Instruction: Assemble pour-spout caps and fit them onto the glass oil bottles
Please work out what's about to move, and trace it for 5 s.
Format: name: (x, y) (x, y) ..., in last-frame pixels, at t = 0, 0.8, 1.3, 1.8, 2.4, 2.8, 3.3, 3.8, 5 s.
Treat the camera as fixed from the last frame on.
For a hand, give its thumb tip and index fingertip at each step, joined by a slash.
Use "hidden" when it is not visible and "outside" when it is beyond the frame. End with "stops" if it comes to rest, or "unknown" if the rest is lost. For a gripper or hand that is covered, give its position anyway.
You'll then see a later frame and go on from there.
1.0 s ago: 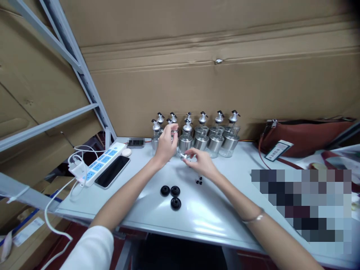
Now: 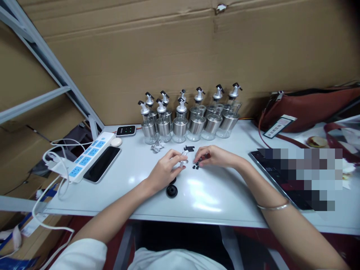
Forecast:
silver pour spout: (183, 160) (188, 161) (190, 159) (191, 153) (189, 151) (190, 152) (189, 156) (182, 158) (182, 148)
black round stopper: hidden hidden hidden (176, 169) (181, 155) (183, 154) (184, 157) (181, 154) (182, 152)
small black nozzle tip: (197, 164) (193, 157) hidden hidden hidden hidden hidden hidden hidden
left hand: (184, 166)/(188, 160) (186, 172)/(192, 165) (186, 174)/(193, 161) (176, 171)/(180, 170) (178, 161)/(178, 155) (180, 162)/(180, 156) (181, 164)/(183, 159) (182, 161)/(184, 157) (178, 152)/(179, 151)
right hand: (197, 165)/(194, 163) (193, 154)/(189, 154) (193, 157)/(186, 158) (197, 154)/(195, 151) (193, 152)/(194, 149) (193, 155)/(193, 152) (190, 157)/(189, 155) (183, 159)/(181, 150) (184, 158)/(182, 151)

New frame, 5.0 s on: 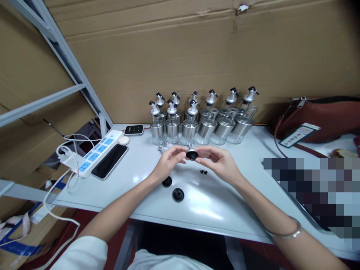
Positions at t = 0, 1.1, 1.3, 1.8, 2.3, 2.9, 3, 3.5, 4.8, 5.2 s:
silver pour spout: (192, 151) (185, 165) (185, 164) (185, 163) (185, 163) (186, 163) (186, 162) (187, 162) (240, 131) (199, 142)
black round stopper: (192, 155) (183, 171) (184, 170) (183, 169) (183, 168) (185, 170) (185, 169) (185, 169) (227, 139) (194, 148)
black spout lever: (198, 150) (197, 151) (190, 154) (189, 155) (188, 154) (187, 154) (187, 152) (188, 152) (254, 123) (205, 132)
steel-sleeved glass oil bottle: (206, 129) (206, 129) (206, 129) (206, 129) (206, 129) (206, 129) (206, 129) (206, 129) (203, 157) (188, 168)
left hand: (188, 155)/(188, 154) (192, 162)/(188, 151) (191, 160)/(185, 150) (189, 158)/(185, 154) (189, 158)/(185, 154) (191, 156)/(184, 154) (190, 154)/(183, 153) (190, 153)/(185, 150) (213, 142)/(209, 120) (196, 158)/(191, 137)
right hand: (194, 161)/(192, 154) (200, 155)/(202, 157) (194, 158)/(198, 159) (191, 161)/(187, 154) (191, 161)/(188, 157) (191, 162)/(187, 159) (189, 163)/(187, 158) (191, 162)/(189, 157) (235, 141)/(251, 111) (200, 151)/(200, 126)

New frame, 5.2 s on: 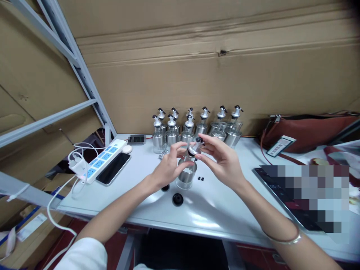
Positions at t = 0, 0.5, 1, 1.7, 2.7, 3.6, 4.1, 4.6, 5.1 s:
silver pour spout: (195, 148) (192, 153) (214, 120) (209, 122) stops
silver pour spout: hidden hidden (164, 156) (170, 159) (190, 175) (199, 168) (201, 166) (199, 165) (195, 159)
black round stopper: (178, 200) (178, 200) (178, 200) (178, 200) (178, 200) (182, 192) (195, 167) (194, 166) (192, 161)
black spout lever: (199, 140) (191, 146) (216, 113) (210, 117) stops
steel-sleeved glass oil bottle: (187, 172) (187, 171) (205, 137) stops
left hand: (193, 163)/(189, 145) (194, 163)/(190, 154) (164, 158)/(163, 153) (169, 159)/(171, 159) (182, 179)/(191, 180) (183, 196)/(185, 190) (193, 170)/(194, 166) (192, 169)/(193, 166) (191, 166)/(193, 162)
right hand: (196, 156)/(195, 136) (195, 157)/(188, 141) (211, 123)/(212, 109) (200, 172)/(200, 171) (196, 173)/(200, 175) (202, 168)/(203, 166) (203, 166)/(206, 166) (201, 166)/(205, 167) (198, 162)/(198, 158)

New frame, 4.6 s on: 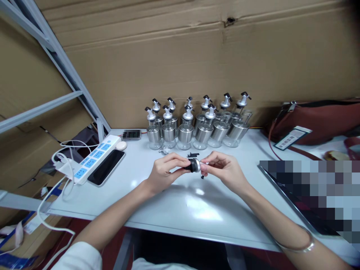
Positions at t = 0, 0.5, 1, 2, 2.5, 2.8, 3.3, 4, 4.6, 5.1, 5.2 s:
silver pour spout: (198, 165) (194, 158) (191, 165) (190, 165) (181, 163) (181, 168) (180, 169) (180, 171) (180, 171) (183, 169) (184, 168)
black round stopper: (192, 166) (190, 160) (190, 168) (190, 170) (182, 170) (181, 174) (178, 175) (179, 177) (180, 178) (182, 177) (182, 175)
black spout lever: (193, 154) (193, 154) (193, 154) (193, 154) (193, 154) (193, 154) (193, 155) (189, 154) (183, 162) (182, 160) (183, 158)
left hand: (190, 170)/(191, 166) (189, 166)/(191, 162) (190, 174)/(194, 165) (188, 174)/(186, 167) (184, 158)/(181, 160) (187, 163)/(184, 161) (186, 164)/(182, 162) (186, 167)/(181, 155) (185, 165)/(179, 161) (185, 162)/(179, 160) (186, 162)/(179, 160)
right hand: (200, 167)/(204, 166) (197, 160)/(197, 156) (193, 170)/(190, 161) (195, 173)/(191, 167) (199, 155)/(195, 154) (198, 159)/(196, 161) (197, 159)/(194, 159) (194, 159)/(196, 160) (186, 171)/(185, 166) (183, 176)/(185, 167) (182, 176)/(186, 165)

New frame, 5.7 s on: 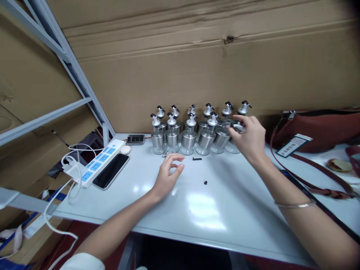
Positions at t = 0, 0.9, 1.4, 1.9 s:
silver pour spout: (237, 127) (221, 157) (212, 147) (210, 152)
black round stopper: (197, 175) (218, 164) (209, 153) (207, 159)
black spout lever: (237, 122) (219, 151) (219, 138) (212, 143)
steel-sleeved glass oil bottle: (221, 138) (198, 181) (198, 192) (198, 191)
left hand: (183, 164)/(185, 161) (205, 197)/(199, 170) (205, 206)/(201, 186) (206, 206)/(201, 186)
right hand: (230, 128)/(230, 121) (211, 154)/(210, 149) (215, 140)/(217, 139) (210, 145)/(206, 144)

